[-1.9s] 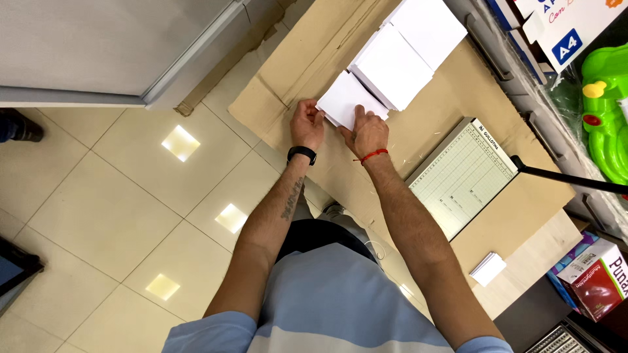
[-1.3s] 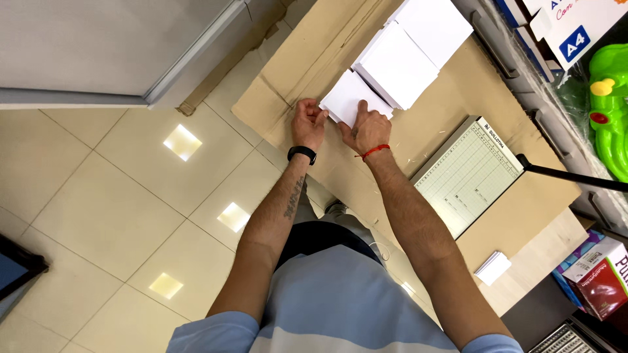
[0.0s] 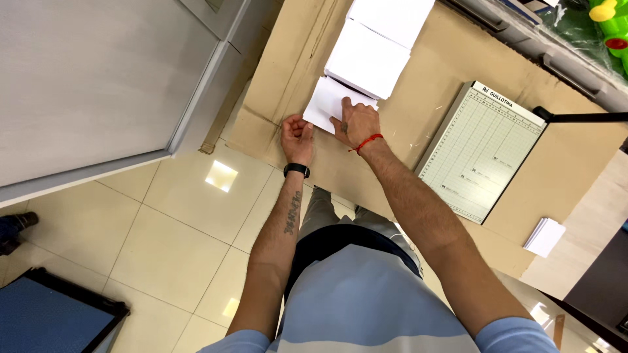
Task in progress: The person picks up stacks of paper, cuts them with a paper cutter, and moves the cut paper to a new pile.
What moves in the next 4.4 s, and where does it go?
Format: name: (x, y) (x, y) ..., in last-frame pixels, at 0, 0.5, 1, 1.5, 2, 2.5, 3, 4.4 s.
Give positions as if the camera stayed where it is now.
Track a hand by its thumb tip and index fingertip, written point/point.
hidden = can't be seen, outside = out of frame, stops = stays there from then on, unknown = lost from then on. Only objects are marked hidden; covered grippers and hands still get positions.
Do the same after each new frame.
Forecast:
left hand: (312, 122)/(301, 115) (310, 122)/(299, 115) (311, 123)/(300, 115) (310, 128)/(300, 119) (310, 123)/(300, 116) (311, 121)/(314, 119) (314, 119)/(314, 115) (308, 123)/(304, 113)
right hand: (333, 120)/(348, 112) (328, 136)/(344, 104) (329, 136)/(345, 104) (332, 138)/(345, 103) (335, 137)/(346, 104) (334, 131)/(347, 106) (329, 134)/(347, 108) (334, 126)/(349, 111)

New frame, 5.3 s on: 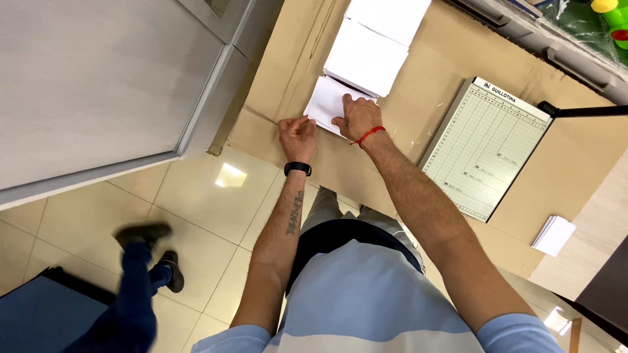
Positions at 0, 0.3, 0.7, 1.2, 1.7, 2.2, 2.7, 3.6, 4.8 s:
thin bunch of white paper sheets: (334, 105) (333, 105) (333, 107) (332, 108) (347, 138) (432, 178) (445, 178) (470, 192) (547, 167)
left hand: (314, 121)/(309, 113) (314, 116)/(314, 116) (314, 112)/(314, 117) (289, 99)/(309, 109) (326, 134)/(325, 131) (413, 168)/(417, 164) (430, 170)/(438, 168) (459, 176)/(461, 173) (529, 171)/(548, 158)
right hand: (335, 122)/(349, 107) (336, 120)/(348, 106) (335, 119)/(347, 105) (325, 126)/(345, 109) (371, 159)/(383, 144) (449, 193)/(449, 188) (457, 190)/(461, 181) (484, 203)/(483, 199) (547, 173)/(543, 176)

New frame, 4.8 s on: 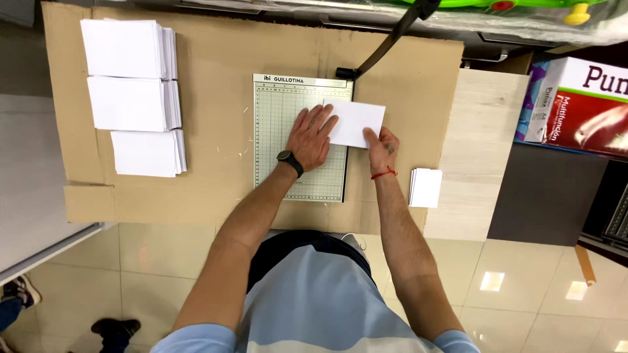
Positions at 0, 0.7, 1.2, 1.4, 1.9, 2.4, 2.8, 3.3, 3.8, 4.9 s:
paper cutter's black blade arm: (400, 29) (400, 29) (400, 29) (400, 29) (410, 15) (413, 15) (407, 24) (384, 93) (346, 171) (397, 28)
thin bunch of white paper sheets: (351, 124) (352, 116) (353, 117) (353, 118) (351, 118) (345, 115) (342, 117) (340, 118) (344, 124) (358, 126)
left hand: (328, 135)/(337, 117) (335, 129)/(338, 109) (337, 130)/(341, 110) (339, 130)/(344, 111) (341, 127)/(349, 107) (332, 130)/(338, 108) (330, 131)/(335, 111) (328, 131)/(332, 112) (329, 136)/(334, 118) (336, 131)/(343, 109)
right hand: (362, 127)/(362, 131) (361, 119)/(361, 122) (361, 119)/(362, 122) (368, 124)/(369, 126) outside outside outside (392, 77)/(410, 91) (327, 231)/(339, 240) (414, 22)/outside

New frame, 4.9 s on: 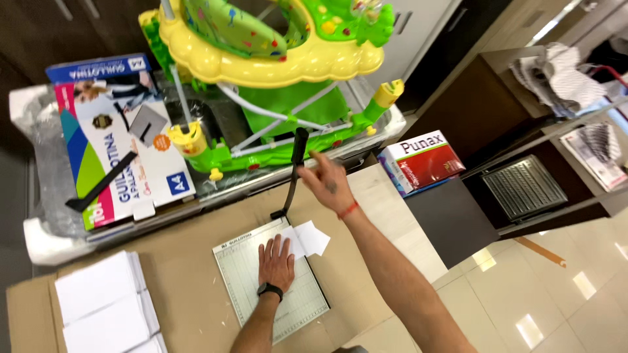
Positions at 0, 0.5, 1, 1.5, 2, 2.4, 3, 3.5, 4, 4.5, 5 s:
left hand: (293, 252)/(289, 235) (302, 262)/(290, 243) (300, 260)/(287, 243) outside/(238, 351) outside outside outside outside outside outside outside
right hand: (299, 169)/(304, 152) (312, 255)/(312, 253) (336, 279)/(338, 278) (274, 352)/(279, 350) outside outside outside outside outside outside outside

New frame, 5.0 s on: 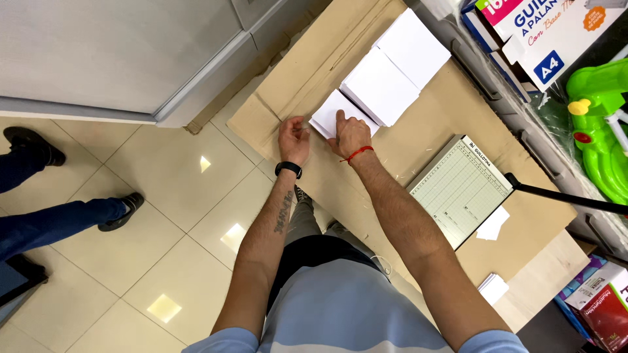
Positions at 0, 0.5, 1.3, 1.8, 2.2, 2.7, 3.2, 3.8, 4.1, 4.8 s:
thin bunch of white paper sheets: hidden (333, 124) (460, 244) (459, 239) (460, 239) (452, 254) (498, 247) (497, 228) stops
left hand: (308, 129)/(303, 117) (304, 140)/(295, 128) (452, 226)/(459, 227) (455, 226)/(460, 227) (454, 229)/(460, 229) (466, 241)/(469, 244) (499, 271)/(514, 276) (486, 228)/(499, 221) stops
right hand: (330, 142)/(342, 114) (340, 136)/(346, 129) (467, 255)/(477, 253) (462, 246)/(471, 239) (465, 246)/(469, 241) (464, 261)/(468, 255) (480, 260)/(476, 262) (490, 238)/(489, 241) stops

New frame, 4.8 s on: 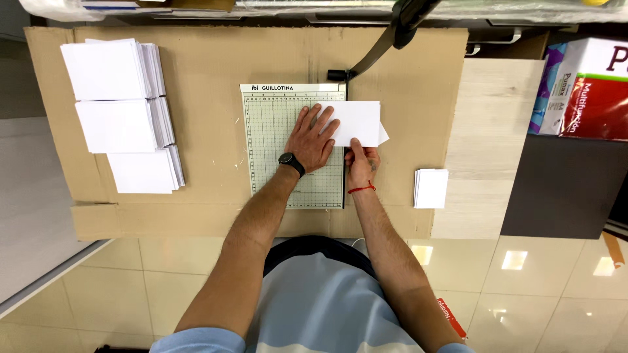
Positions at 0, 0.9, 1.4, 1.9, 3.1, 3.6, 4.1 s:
paper cutter's black blade arm: (391, 36) (391, 36) (391, 36) (376, 138) (378, 114) (386, 30) (386, 30)
thin bunch of white paper sheets: (383, 134) (383, 134) (383, 134) (383, 134) (383, 134) (383, 134) (364, 135)
thin bunch of white paper sheets: (349, 124) (348, 124) (350, 123) (350, 128) (343, 125) (330, 127) (359, 130)
left hand: (336, 139)/(339, 121) (335, 140)/(338, 122) (340, 142)/(347, 120) (338, 143)/(343, 122) (331, 139)/(337, 112) (311, 143)/(316, 113) (327, 150)/(332, 126)
right hand: (352, 137)/(354, 143) (355, 140)/(353, 146) (430, 81)/(487, 23) (361, 185)/(379, 186) (391, 140)/(410, 126) (385, 96)/(379, 98) (368, 144)/(370, 143)

